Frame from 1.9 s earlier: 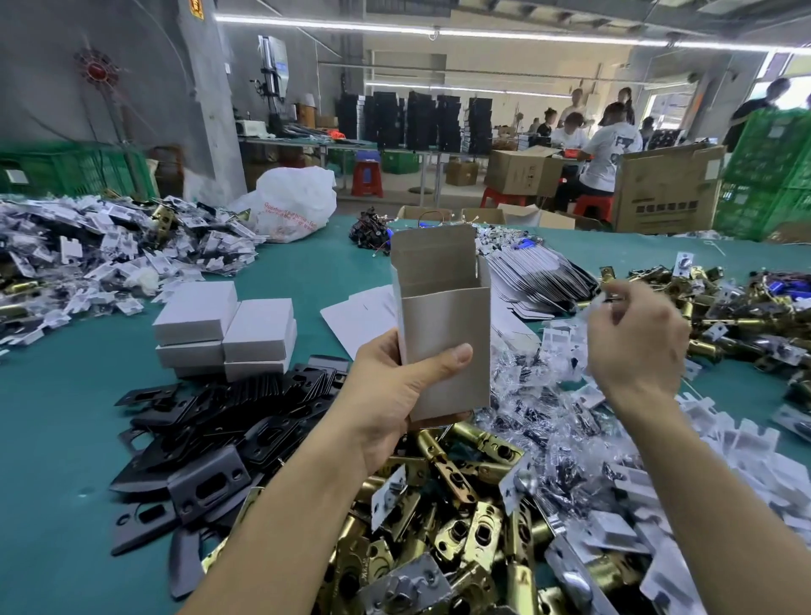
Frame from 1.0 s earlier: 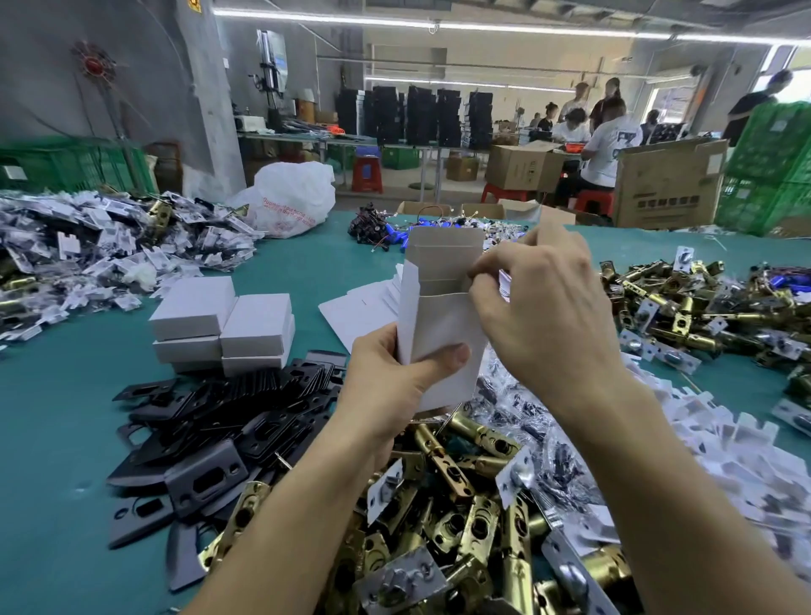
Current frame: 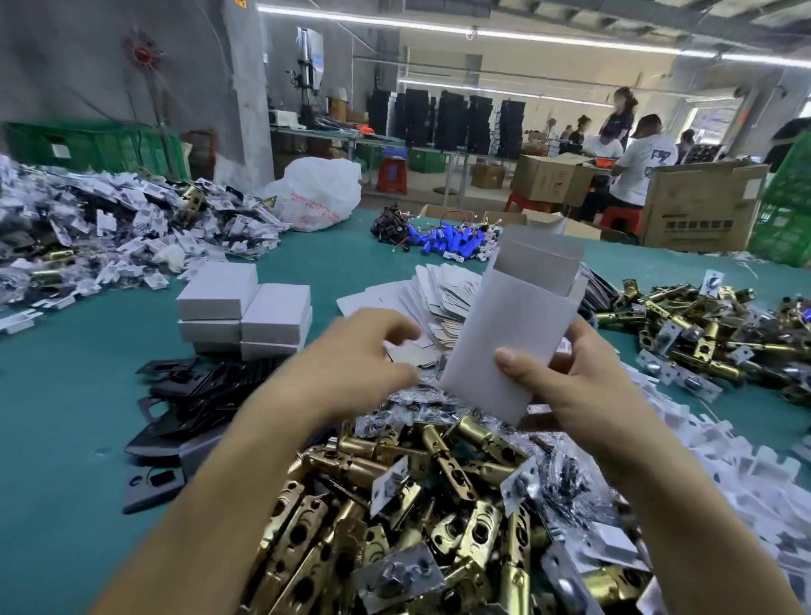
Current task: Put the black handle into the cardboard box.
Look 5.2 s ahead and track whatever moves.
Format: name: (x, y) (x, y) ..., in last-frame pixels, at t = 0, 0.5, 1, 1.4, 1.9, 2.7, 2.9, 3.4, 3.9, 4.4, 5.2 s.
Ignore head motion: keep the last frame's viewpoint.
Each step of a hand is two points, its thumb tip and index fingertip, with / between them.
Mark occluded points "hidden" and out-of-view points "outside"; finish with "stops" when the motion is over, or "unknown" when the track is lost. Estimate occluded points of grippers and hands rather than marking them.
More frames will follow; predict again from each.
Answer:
white cardboard box: (509, 332) (507, 330) (502, 342) (499, 344) (500, 343) (494, 348) (490, 348) (489, 327) (438, 329) (438, 322) (501, 354)
black metal plate: hidden hidden hidden hidden hidden (407, 325) (433, 328) (483, 374) (452, 345) (453, 343) (560, 282)
left hand: (421, 373)/(426, 333) (361, 397)/(358, 363) (362, 403)/(351, 394) (361, 414)/(347, 385) (360, 410)/(349, 403) (375, 298)/(384, 288) (418, 306)/(433, 308) (481, 329)/(486, 340) (438, 304)/(453, 312) (434, 304)/(450, 313) (495, 384)/(502, 331)
right hand: (498, 353)/(518, 317) (495, 346)/(512, 307) (486, 369)/(506, 322) (488, 364)/(508, 329) (489, 363)/(511, 327) (486, 364)/(507, 334) (482, 361)/(501, 328) (471, 358)/(488, 317) (448, 393)/(435, 326) (466, 376)/(454, 355) (564, 285)/(585, 239)

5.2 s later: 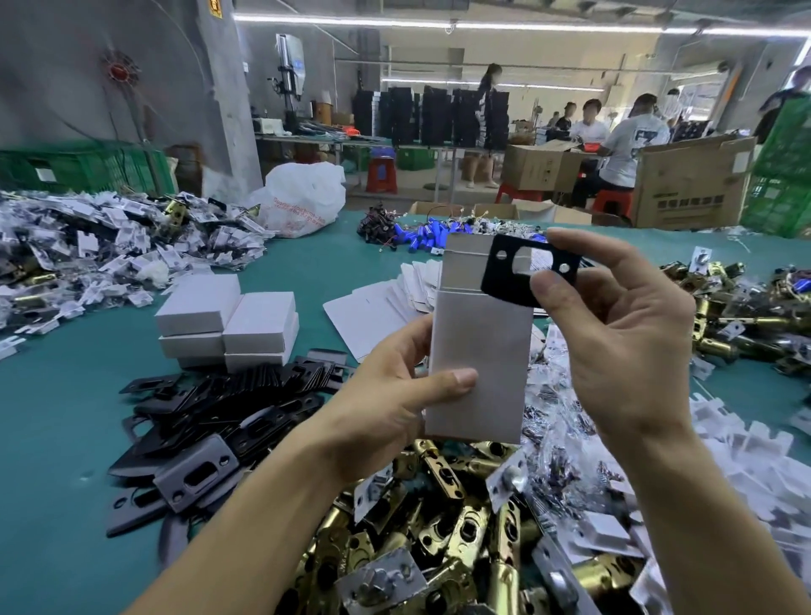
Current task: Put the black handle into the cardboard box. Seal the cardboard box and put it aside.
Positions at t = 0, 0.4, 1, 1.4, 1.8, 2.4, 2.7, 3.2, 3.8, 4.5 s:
white cardboard box: (479, 349) (491, 356) (488, 358) (478, 358) (448, 326) (445, 326) (447, 346) (474, 373) (470, 363) (467, 350)
black metal plate: (530, 271) (541, 265) (502, 299) hidden hidden hidden hidden hidden hidden hidden
clear bag of screws: hidden hidden hidden hidden hidden hidden (515, 362) (482, 306) hidden hidden
left hand: (473, 380)/(480, 325) (474, 395)/(480, 324) (484, 393)/(479, 322) (481, 386)/(473, 320) (460, 336)/(439, 297) (464, 348)/(450, 313) (460, 375)/(456, 338) (483, 395)/(488, 363) (483, 384)/(485, 354) (463, 349)/(408, 250)
right hand: (533, 275)/(550, 226) (540, 273)/(561, 238) (511, 294)/(515, 287) (518, 279)/(487, 315) (522, 357)/(513, 352) (502, 424)/(512, 389) (527, 346)/(512, 346) (498, 285)/(505, 262) (474, 297)/(469, 318) (478, 323)/(482, 286)

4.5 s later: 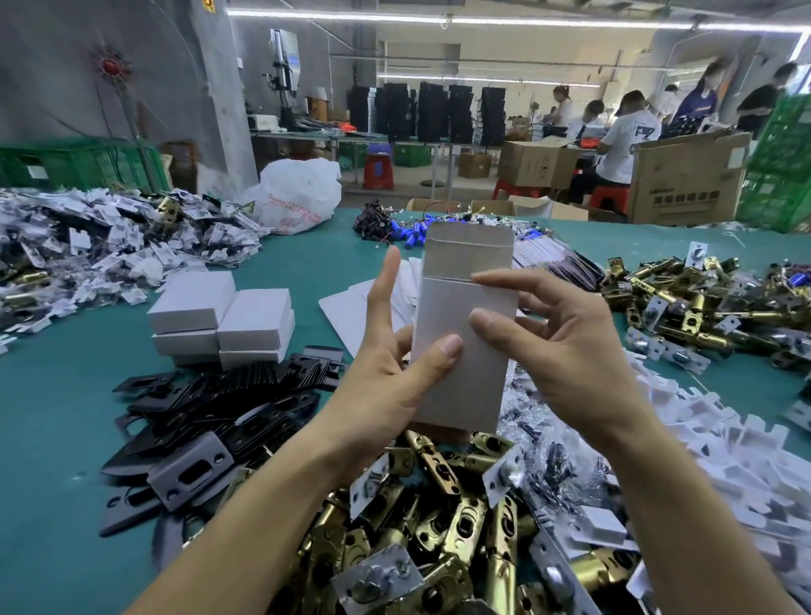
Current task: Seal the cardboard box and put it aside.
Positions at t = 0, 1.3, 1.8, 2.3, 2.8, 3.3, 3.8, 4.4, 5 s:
white cardboard box: (463, 345) (461, 383) stops
left hand: (459, 343)/(402, 244) (457, 355)/(418, 297) (433, 316)/(438, 316) (434, 309)/(433, 311) (465, 360)/(433, 326) (471, 381)/(450, 314) (470, 376)/(436, 338) (454, 370)/(424, 326) (465, 369)/(441, 331)
right hand: (473, 318)/(477, 280) (477, 321)/(473, 313) (476, 325)/(471, 318) (465, 325)/(475, 328) (472, 334)/(466, 323) (451, 326)/(454, 327) (460, 329)/(420, 304) (454, 338)/(443, 318) (464, 361)/(477, 338)

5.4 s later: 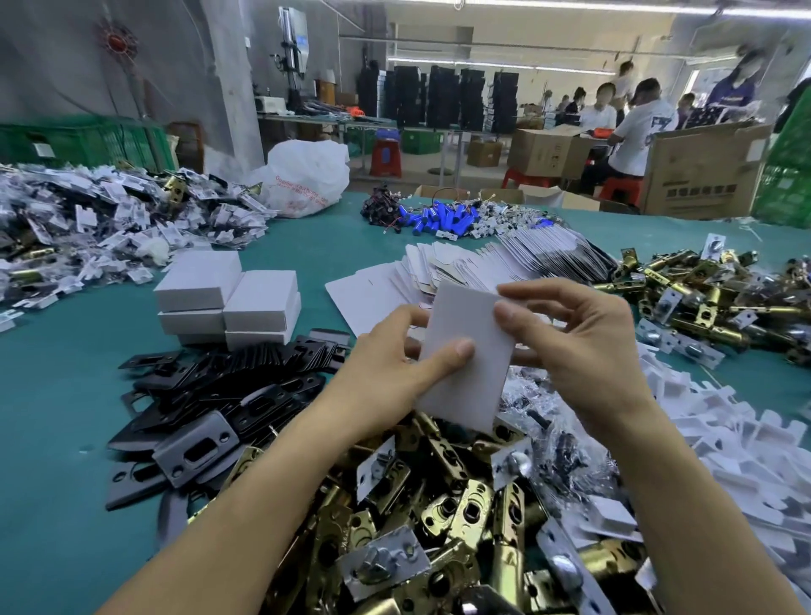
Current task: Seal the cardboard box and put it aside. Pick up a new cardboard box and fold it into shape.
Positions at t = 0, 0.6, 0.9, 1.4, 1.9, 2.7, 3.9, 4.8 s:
white cardboard box: (466, 356) (302, 256) (264, 284) (260, 276) stops
white cardboard box: (362, 302) (362, 302) (362, 302) (362, 302) (392, 293) (395, 293) (376, 289) (503, 251)
left hand: (477, 342)/(449, 316) (299, 250)/(299, 268) (246, 278)/(241, 288) (373, 313)/(368, 308) (383, 329)/(341, 307) (402, 331)/(362, 327) (344, 302)/(347, 305) (510, 357)/(462, 274)
right hand: (499, 307)/(500, 290) (466, 307)/(462, 297) (464, 311)/(458, 306) (461, 345)/(461, 352) (455, 377)/(458, 389) (454, 375)/(458, 381) (451, 378)/(454, 381) (482, 318)/(472, 292)

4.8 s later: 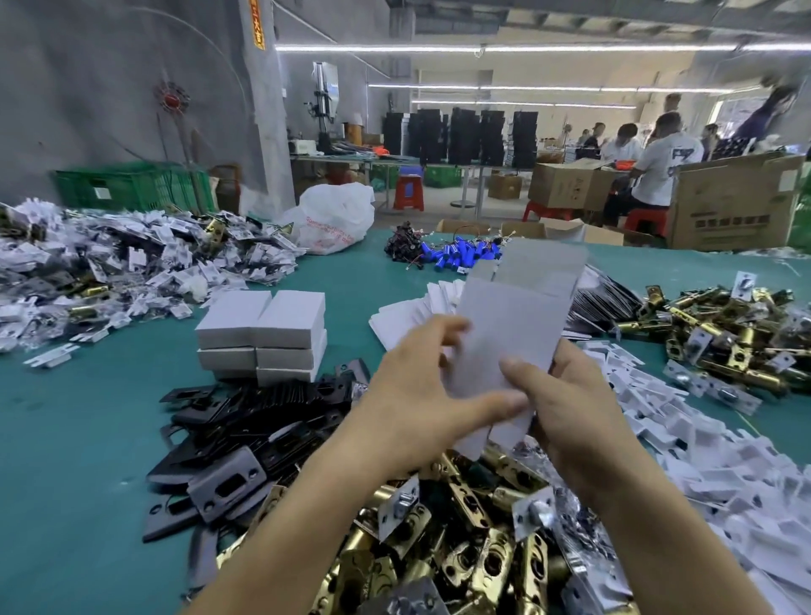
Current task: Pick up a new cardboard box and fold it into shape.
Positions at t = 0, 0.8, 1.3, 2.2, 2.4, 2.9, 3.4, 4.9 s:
white cardboard box: (509, 340) (456, 322) (514, 364) (460, 317) (462, 322) (479, 398) (479, 413) (483, 438)
left hand: (529, 406)/(481, 322) (514, 371)/(403, 260) (520, 425)/(471, 293) (522, 336)/(443, 251) (499, 341)/(454, 292) (516, 365)/(488, 302) (532, 383)/(482, 340) (522, 365)/(493, 344)
right hand: (501, 363)/(491, 338) (502, 374)/(511, 280) (532, 329)/(536, 340) (463, 333)/(469, 280) (441, 352)/(451, 312) (510, 325)/(501, 307) (502, 348)/(533, 278) (528, 346)/(505, 315)

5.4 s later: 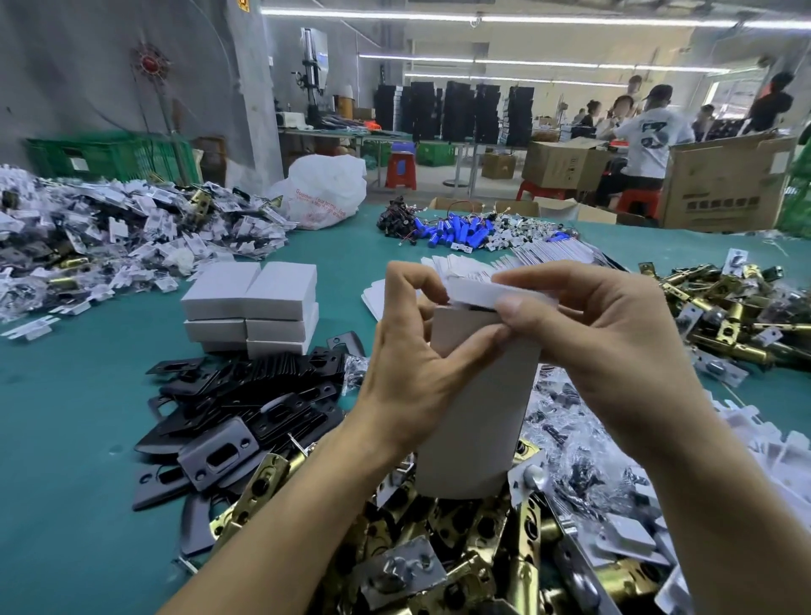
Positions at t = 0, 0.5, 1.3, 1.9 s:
white cardboard box: (482, 387) (479, 390) (493, 307) (392, 295)
left hand: (512, 324)/(450, 293) (477, 290)/(470, 277) (461, 267)/(417, 275) (411, 248)/(436, 282)
right hand: (498, 304)/(489, 288) (501, 307)/(480, 292) (514, 292)/(525, 246) (454, 360)/(445, 339)

